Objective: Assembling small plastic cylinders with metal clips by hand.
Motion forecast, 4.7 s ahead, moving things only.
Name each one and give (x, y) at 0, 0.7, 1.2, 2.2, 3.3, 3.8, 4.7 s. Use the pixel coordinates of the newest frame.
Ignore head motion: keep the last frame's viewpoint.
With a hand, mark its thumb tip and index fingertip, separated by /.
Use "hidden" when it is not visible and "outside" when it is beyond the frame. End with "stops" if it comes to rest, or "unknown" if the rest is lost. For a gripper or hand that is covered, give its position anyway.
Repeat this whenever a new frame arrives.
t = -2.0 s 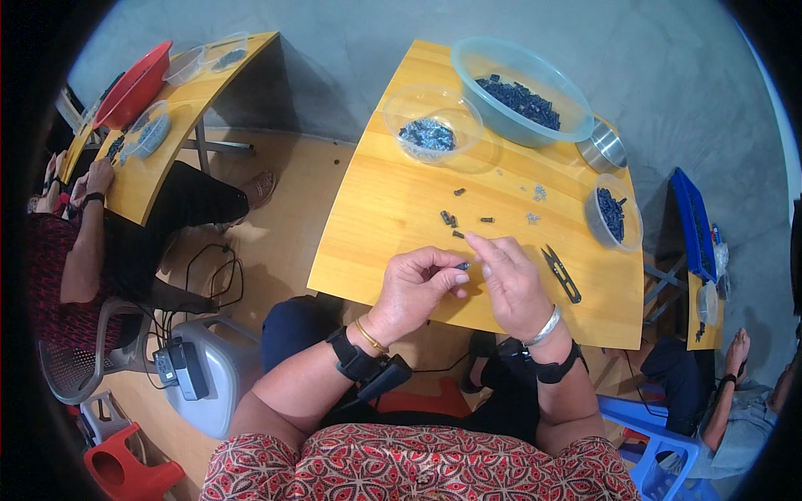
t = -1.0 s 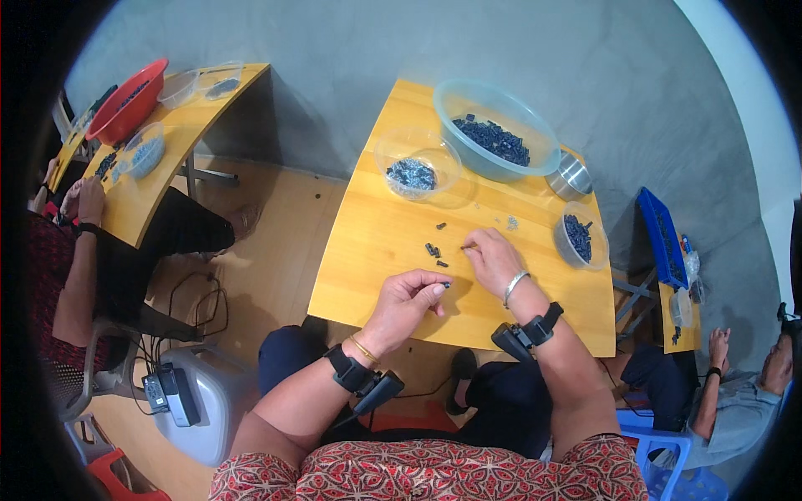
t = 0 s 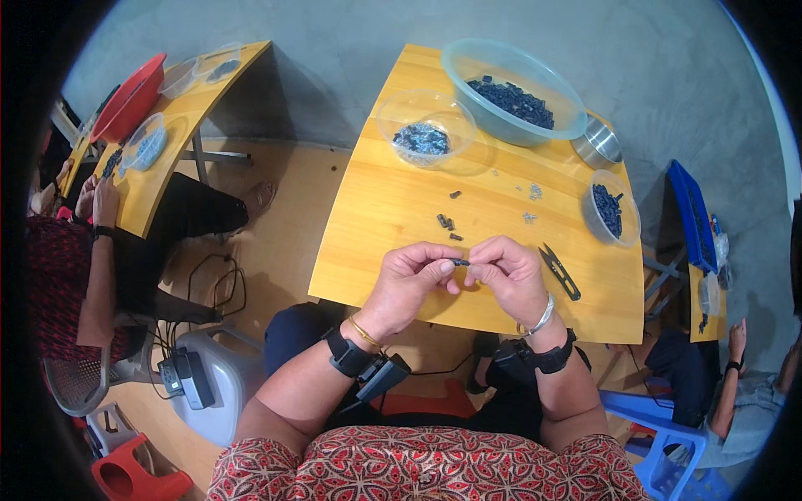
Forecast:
black thread snips: (560, 272) (560, 272) (560, 272) (560, 272) (560, 272) (561, 266) (206, 248)
small dark plastic cylinder: (456, 262) (462, 273) (461, 263) (471, 282) hidden (477, 307) hidden
left hand: (448, 268)/(458, 257) (455, 276)/(466, 270) (450, 268)/(459, 260) (462, 290)/(465, 285) (456, 292)/(458, 297) (474, 317)/(470, 311) (435, 316)/(441, 312)
right hand: (472, 269)/(475, 268) (471, 275)/(471, 277) (475, 270)/(474, 259) (484, 282)/(483, 281) (469, 259)/(466, 264) (565, 272)/(570, 265) (240, 261)/(242, 251)

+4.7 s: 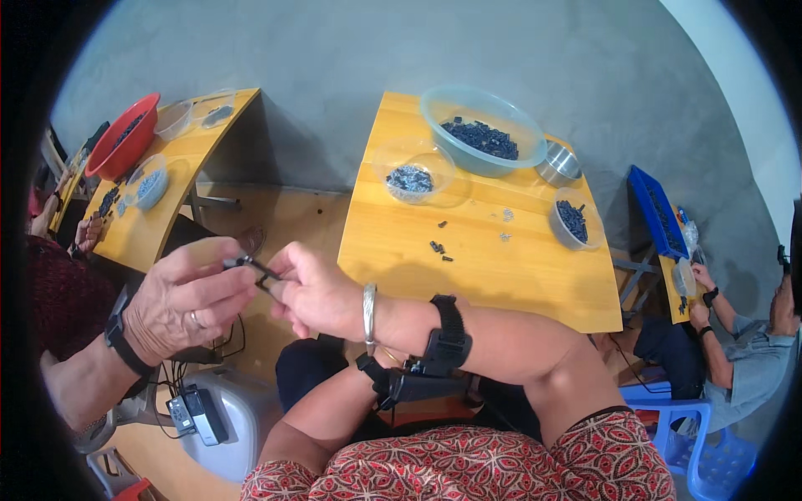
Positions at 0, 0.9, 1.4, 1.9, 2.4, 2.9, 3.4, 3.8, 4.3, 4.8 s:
small dark plastic cylinder: hidden (465, 304) (457, 289) (442, 275) (446, 277) (448, 275) (446, 271) (450, 270) (449, 269) (483, 310)
left hand: (436, 326)/(439, 323) (465, 307)/(464, 306) (459, 298)/(460, 295) (434, 275)/(443, 268) (435, 273)/(444, 277) (433, 274)/(443, 280) (430, 271)/(442, 270) (439, 275)/(449, 273) (435, 275)/(447, 276) (468, 312)/(476, 317)
right hand: (273, 287)/(272, 280) (455, 283)/(438, 278) (565, 145)/(559, 145) (481, 271)/(476, 259) (451, 287)/(440, 267) (456, 282)/(442, 266) (456, 277)/(456, 271) (461, 272)/(460, 269) (461, 273)/(457, 263) (492, 316)/(495, 311)

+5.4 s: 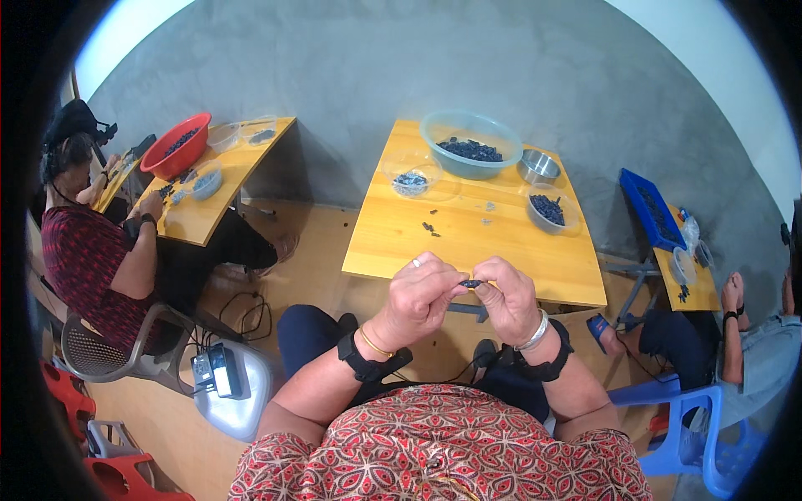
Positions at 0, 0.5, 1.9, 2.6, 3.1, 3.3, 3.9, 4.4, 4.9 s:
bunch of dark plastic cylinders: (429, 227) (429, 227) (429, 227) (428, 245) (428, 260) hidden hidden hidden hidden
left hand: (461, 289)/(461, 281) (464, 302)/(460, 298) (415, 261)/(419, 264) (417, 257)/(421, 259) (424, 262)/(428, 267) (414, 258)/(418, 259) stops
right hand: (473, 288)/(478, 284) (486, 297)/(487, 282) (450, 218)/(448, 216) (427, 227)/(431, 226) (430, 266)/(430, 260) (466, 235)/(466, 232) (464, 208)/(464, 204) (480, 220)/(479, 217) (448, 222)/(446, 220)

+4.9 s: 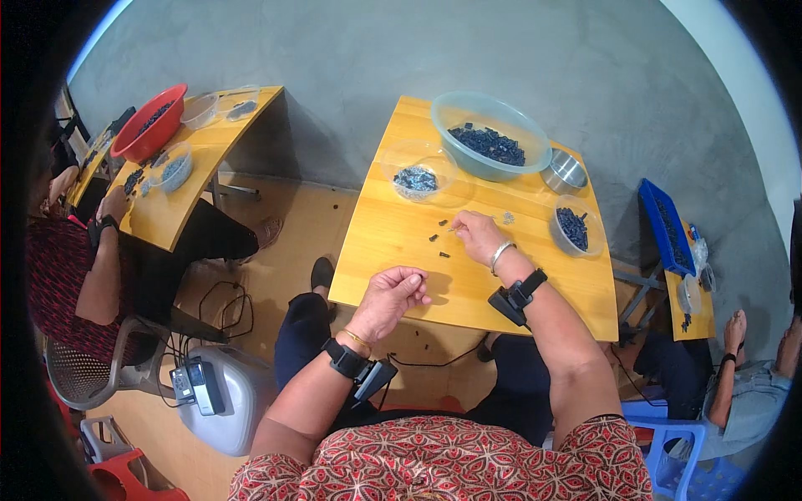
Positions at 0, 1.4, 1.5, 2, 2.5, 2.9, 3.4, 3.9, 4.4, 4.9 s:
small dark plastic cylinder: (444, 254) (444, 254) (444, 254) (444, 254) (444, 254) (444, 254) hidden hidden hidden (504, 398)
small dark plastic cylinder: (422, 277) (458, 349) (459, 354) (460, 353) (462, 352) (434, 331) (406, 310) (407, 313) (432, 337) (464, 369)
left hand: (414, 279)/(422, 278) (445, 357)/(454, 343) (448, 361)/(456, 349) (452, 370)/(462, 364) (448, 358)/(456, 352) (436, 348)/(444, 345) (395, 314)/(401, 312) (396, 318)/(404, 313) (419, 341)/(429, 334) (449, 373)/(460, 365)
right hand: (458, 233)/(455, 228) (470, 352)/(475, 353) (471, 357)/(475, 356) (475, 384)/(470, 393) (481, 370)/(479, 337) (460, 369)/(453, 334) (441, 252)/(449, 247) (464, 260)/(458, 253) (491, 288)/(489, 284) (515, 385)/(502, 376)

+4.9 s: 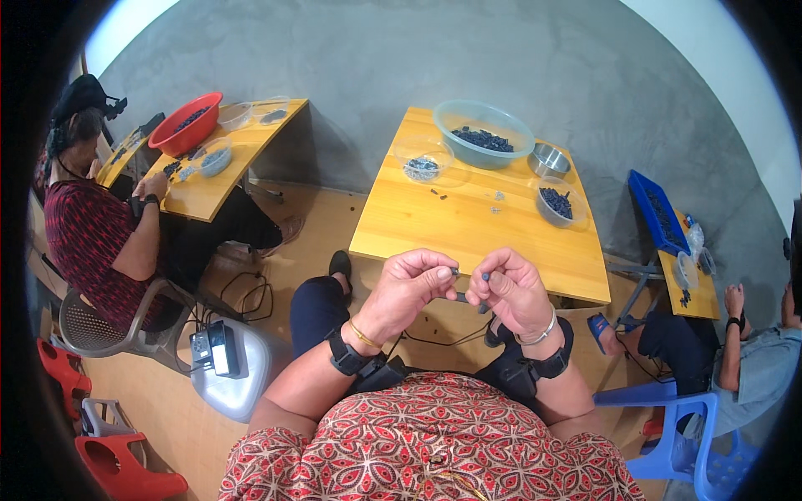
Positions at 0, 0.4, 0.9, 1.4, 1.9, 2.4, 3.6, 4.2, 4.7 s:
small dark plastic cylinder: (485, 276) (488, 271) (479, 267) (470, 273) (465, 274) (462, 276) (469, 270) (465, 271) (463, 276)
right hand: (496, 276)/(485, 271) (488, 276)/(483, 268) (485, 271)/(486, 262) (474, 280)/(476, 273) (469, 283)/(471, 279) (468, 281)/(469, 281) (471, 275)/(472, 270) (470, 276)/(471, 271) (466, 280)/(468, 279)

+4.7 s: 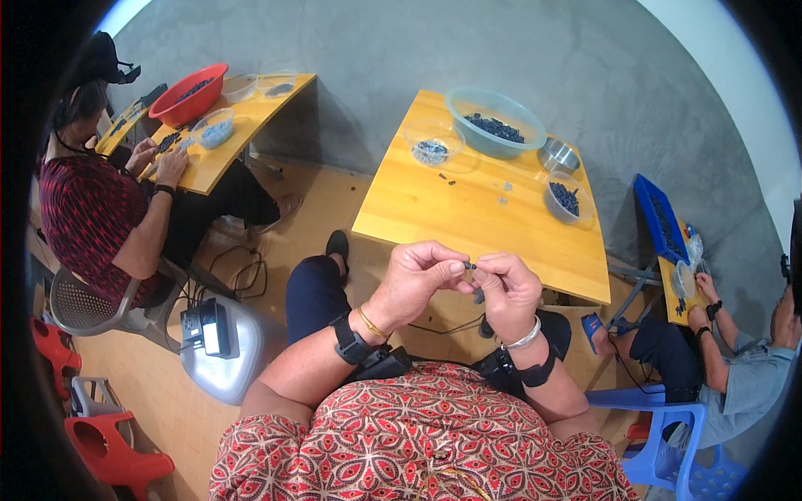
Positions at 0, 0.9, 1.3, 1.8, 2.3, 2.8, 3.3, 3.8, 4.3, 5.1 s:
small dark plastic cylinder: (474, 267) (471, 267) (473, 265) (478, 268) (479, 269) (475, 273) (477, 274) (469, 280) (468, 283) hidden
right hand: (476, 271)/(479, 270) (475, 273)/(479, 275) (477, 273)/(477, 271) (484, 272)/(483, 267) (484, 272)/(484, 269) (481, 274)/(483, 272) (481, 278)/(484, 277) (474, 283)/(476, 284) (473, 285)/(474, 288) (479, 274)/(479, 265)

